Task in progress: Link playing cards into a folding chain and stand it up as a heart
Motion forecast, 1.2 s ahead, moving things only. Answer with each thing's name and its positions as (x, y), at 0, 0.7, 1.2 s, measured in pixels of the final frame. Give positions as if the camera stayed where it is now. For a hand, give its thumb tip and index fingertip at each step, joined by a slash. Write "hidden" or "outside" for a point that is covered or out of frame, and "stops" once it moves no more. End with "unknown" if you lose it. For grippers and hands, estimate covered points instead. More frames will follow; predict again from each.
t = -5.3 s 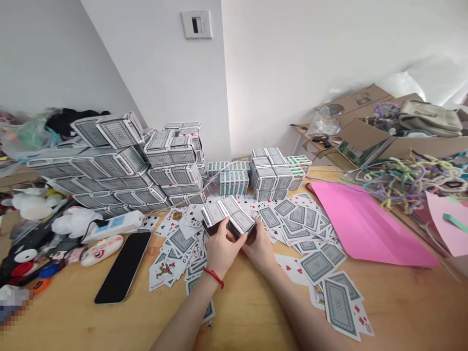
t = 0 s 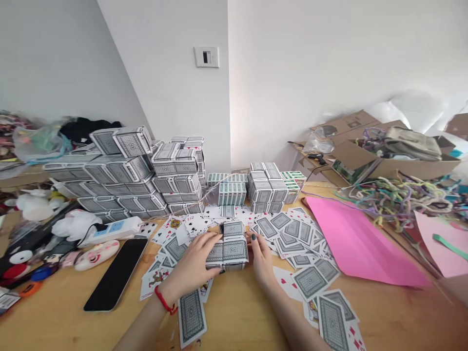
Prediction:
left hand: (218, 267)/(225, 237) (227, 268)/(228, 246) (228, 268)/(228, 244)
right hand: (254, 238)/(246, 235) (244, 254)/(244, 237) (243, 255)/(239, 256)

